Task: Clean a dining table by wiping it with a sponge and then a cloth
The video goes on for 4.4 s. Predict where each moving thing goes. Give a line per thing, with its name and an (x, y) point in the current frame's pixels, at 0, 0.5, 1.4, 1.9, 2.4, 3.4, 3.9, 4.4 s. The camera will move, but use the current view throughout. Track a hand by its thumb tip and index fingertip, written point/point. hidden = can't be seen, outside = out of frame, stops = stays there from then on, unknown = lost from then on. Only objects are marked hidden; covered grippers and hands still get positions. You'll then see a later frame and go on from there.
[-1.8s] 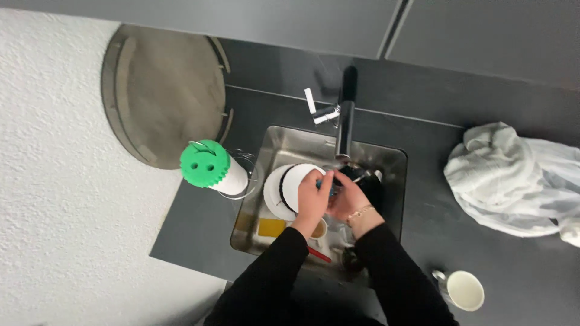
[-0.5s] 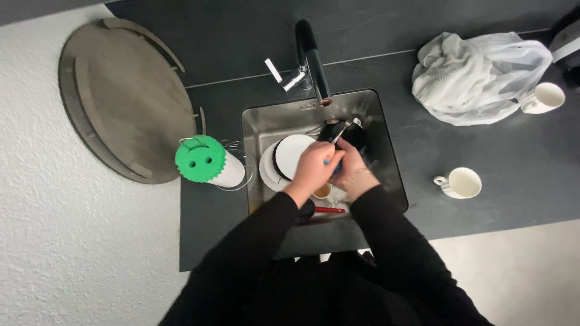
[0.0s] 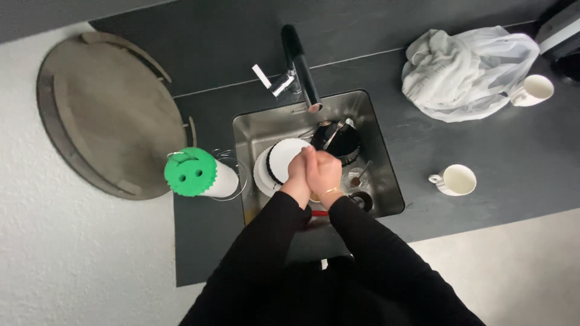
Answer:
blue cleaning cloth: hidden hidden (334, 176) (409, 201) outside outside outside outside
left hand: (305, 147)/(309, 154) (311, 162)/(312, 171) (331, 152)/(327, 165) (412, 188)/(402, 183) outside outside outside outside
right hand: (309, 149)/(309, 166) (295, 176)/(306, 184) (342, 179)/(344, 168) (420, 195)/(419, 185) outside outside outside outside

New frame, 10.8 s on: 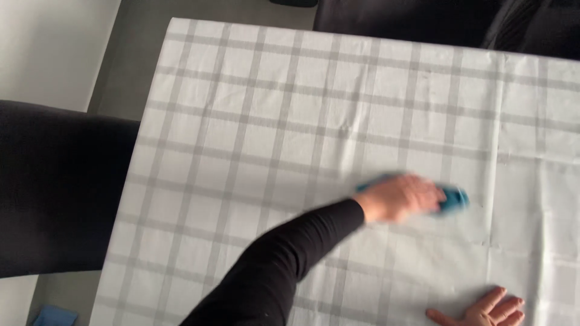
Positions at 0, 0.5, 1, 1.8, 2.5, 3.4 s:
blue cleaning cloth: (419, 195) (216, 140) (379, 183) outside outside outside
left hand: (417, 207)/(440, 207) (232, 152)/(224, 134) (386, 200)/(388, 182) outside outside outside
right hand: (429, 313)/(507, 291) (425, 301)/(496, 290) (425, 320)/(501, 294) outside outside outside

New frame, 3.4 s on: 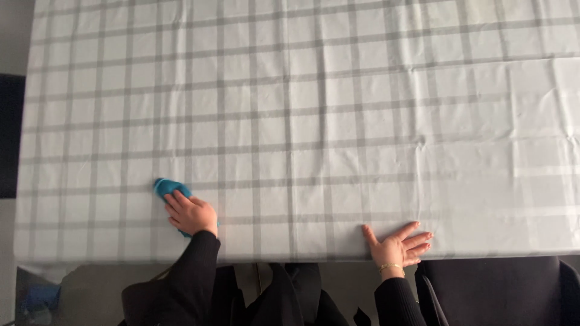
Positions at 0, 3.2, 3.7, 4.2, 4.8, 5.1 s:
blue cleaning cloth: (175, 197) outside (469, 111) (387, 100) (467, 141) (411, 243)
left hand: (194, 198)/(180, 190) outside (468, 124)/(486, 117) (383, 113)/(390, 103) (460, 161)/(479, 147) (399, 250)/(420, 252)

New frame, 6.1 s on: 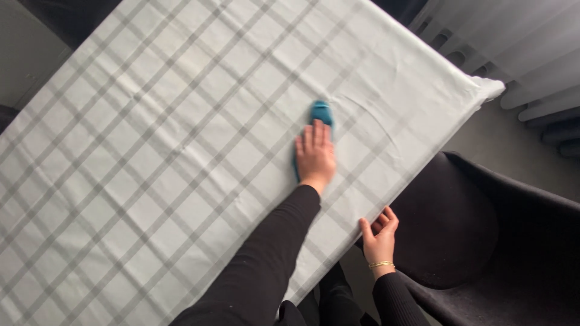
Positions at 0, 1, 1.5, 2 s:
blue cleaning cloth: (317, 129) (317, 73) (446, 116) (251, 109)
left hand: (332, 147)/(326, 127) (333, 89)/(323, 72) (443, 130)/(462, 115) (268, 124)/(256, 107)
right hand: (362, 221)/(385, 209) (385, 202)/(401, 187) (388, 205)/(401, 190) (434, 117)/(467, 120)

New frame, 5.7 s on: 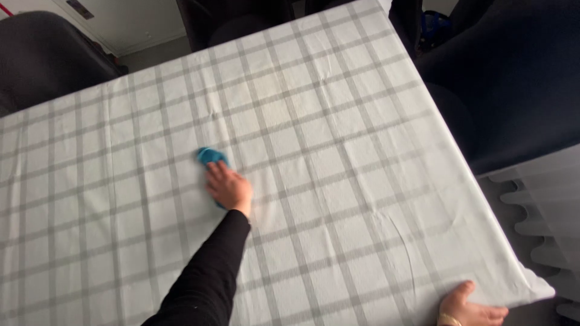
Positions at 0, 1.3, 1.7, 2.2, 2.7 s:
blue cleaning cloth: (215, 167) outside outside outside outside
left hand: (232, 173)/(220, 163) outside outside outside outside
right hand: (471, 283)/(507, 314) (444, 288)/(491, 315) outside/(342, 321) outside/(335, 324) outside

